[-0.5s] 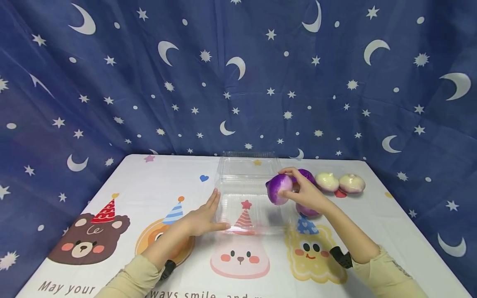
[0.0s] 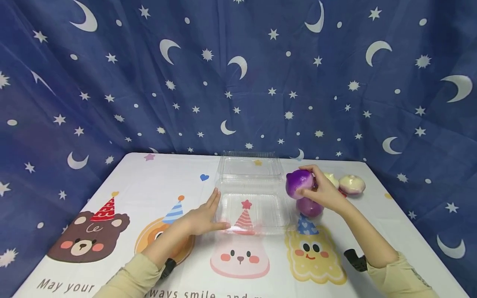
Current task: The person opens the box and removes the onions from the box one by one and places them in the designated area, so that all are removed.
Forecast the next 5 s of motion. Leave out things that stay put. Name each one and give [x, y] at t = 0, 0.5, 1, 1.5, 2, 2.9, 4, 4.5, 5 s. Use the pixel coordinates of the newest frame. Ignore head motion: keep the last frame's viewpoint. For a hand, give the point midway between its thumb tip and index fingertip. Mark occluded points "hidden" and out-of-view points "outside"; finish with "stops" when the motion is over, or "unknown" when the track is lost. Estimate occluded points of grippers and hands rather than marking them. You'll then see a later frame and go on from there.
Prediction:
dark purple onion: [300, 184] [311, 182] [319, 183] [327, 186] [333, 189] [339, 198] [336, 202] stops
right hand: [299, 180] [310, 178] [318, 183] [326, 185] [333, 186] [338, 198] [332, 202] stops

